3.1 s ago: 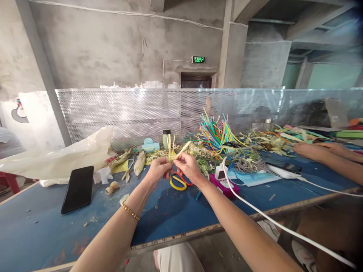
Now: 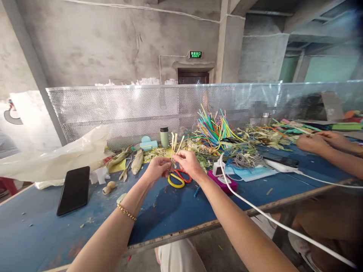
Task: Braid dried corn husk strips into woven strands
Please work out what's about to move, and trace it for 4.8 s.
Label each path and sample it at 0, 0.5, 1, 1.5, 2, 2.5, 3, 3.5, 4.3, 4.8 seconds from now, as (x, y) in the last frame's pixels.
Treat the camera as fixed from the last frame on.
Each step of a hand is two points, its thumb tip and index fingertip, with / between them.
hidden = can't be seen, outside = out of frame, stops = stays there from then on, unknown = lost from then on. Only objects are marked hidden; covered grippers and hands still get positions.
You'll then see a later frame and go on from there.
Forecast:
small bundle of pale corn husk strips: (172, 157) (169, 156) (170, 157) (169, 158) (162, 164) (157, 174) (160, 179) (158, 190) (155, 193) (157, 194)
left hand: (175, 164)/(172, 164) (172, 163)/(169, 164) (170, 163)/(171, 162) (170, 162)/(170, 162) (161, 175)/(161, 175) (160, 181)/(157, 183) (163, 185)/(159, 185) (164, 181)/(161, 184) (160, 178)/(155, 182) (162, 185)/(157, 186)
right hand: (171, 155)/(175, 162) (170, 159)/(172, 163) (174, 152)/(176, 156) (170, 157)/(173, 161) (155, 167)/(162, 173) (154, 180)/(157, 180) (163, 162)/(163, 164) (157, 166)/(161, 168) (152, 173)/(158, 175) (153, 171)/(159, 174)

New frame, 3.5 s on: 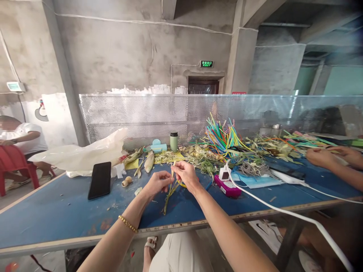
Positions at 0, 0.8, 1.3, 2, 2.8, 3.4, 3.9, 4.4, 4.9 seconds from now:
small bundle of pale corn husk strips: (171, 187) (168, 189) (170, 190) (169, 185) (171, 181) (168, 174) (168, 173) (169, 176) (167, 181)
left hand: (177, 180)/(173, 183) (173, 177)/(168, 180) (175, 182)/(170, 183) (173, 180)/(167, 182) (172, 187)/(169, 185) (170, 178)/(167, 180) stops
right hand: (171, 166)/(174, 169) (166, 172)/(171, 174) (167, 171)/(172, 174) (165, 174)/(170, 177) (169, 168)/(174, 169) (166, 173)/(169, 176) (168, 174)/(171, 177) (171, 173)/(172, 174) (173, 172)/(173, 173)

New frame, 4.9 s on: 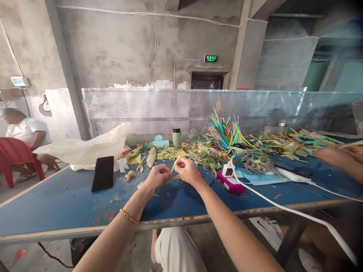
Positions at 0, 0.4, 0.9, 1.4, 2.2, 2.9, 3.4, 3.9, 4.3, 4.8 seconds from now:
small bundle of pale corn husk strips: (170, 176) (167, 183) (167, 179) (165, 185) (165, 185) (167, 186) (165, 189) (166, 189) (168, 183) (170, 176)
right hand: (176, 167)/(176, 168) (174, 168)/(174, 170) (178, 161)/(176, 164) (172, 167)/(173, 170) (173, 163)/(174, 169) (174, 167)/(174, 169) (175, 169)/(173, 173) (174, 169)/(171, 170) (178, 166)/(175, 168) (182, 163)/(180, 164)

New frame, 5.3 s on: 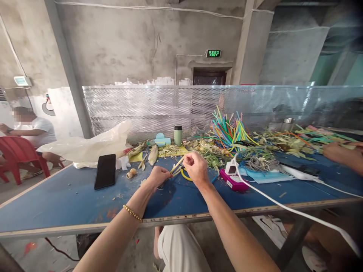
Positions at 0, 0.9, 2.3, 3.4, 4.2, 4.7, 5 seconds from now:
small bundle of pale corn husk strips: (172, 172) (171, 173) (171, 170) (169, 179) (174, 178) (171, 181) (172, 177)
left hand: (171, 176)/(172, 178) (171, 172)/(170, 175) (176, 168)/(171, 170) (176, 168)/(171, 170) (176, 177)/(172, 176) (178, 169)/(172, 172) (178, 174)/(174, 175)
right hand: (187, 158)/(186, 160) (183, 162)/(181, 163) (174, 164)/(177, 169) (173, 164)/(175, 166) (180, 160)/(182, 162) (175, 163)/(177, 164) (178, 160)/(180, 163)

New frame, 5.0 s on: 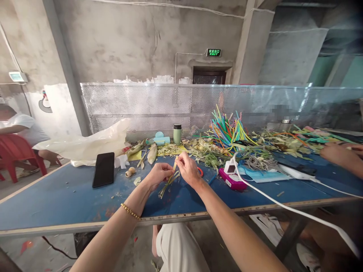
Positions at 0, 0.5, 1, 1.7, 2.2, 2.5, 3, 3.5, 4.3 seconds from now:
small bundle of pale corn husk strips: (171, 176) (174, 174) (170, 176) (172, 171) (170, 167) (170, 165) (171, 162) (175, 163) (168, 161)
left hand: (177, 172)/(173, 174) (177, 172)/(175, 173) (176, 169)/(171, 171) (173, 170)/(172, 169) (172, 163)/(170, 163) (171, 161)/(170, 162) (174, 162)/(172, 162) (176, 163)/(174, 171) (172, 164)/(171, 166)
right hand: (177, 159)/(180, 162) (178, 158)/(181, 160) (176, 166)/(174, 167) (185, 152)/(183, 158) (170, 171)/(173, 173) (170, 170)/(173, 172) (170, 167)/(171, 168) (177, 160)/(180, 161) (174, 164)/(171, 167)

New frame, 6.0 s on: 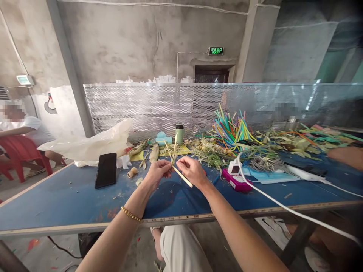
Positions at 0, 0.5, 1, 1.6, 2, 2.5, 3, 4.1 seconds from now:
right hand: (177, 163)/(178, 167) (178, 162)/(179, 165) (186, 153)/(185, 157) (185, 160)/(182, 160) (183, 162)/(182, 161) (184, 159)/(184, 163) (181, 159)/(181, 160) (178, 164)/(181, 166)

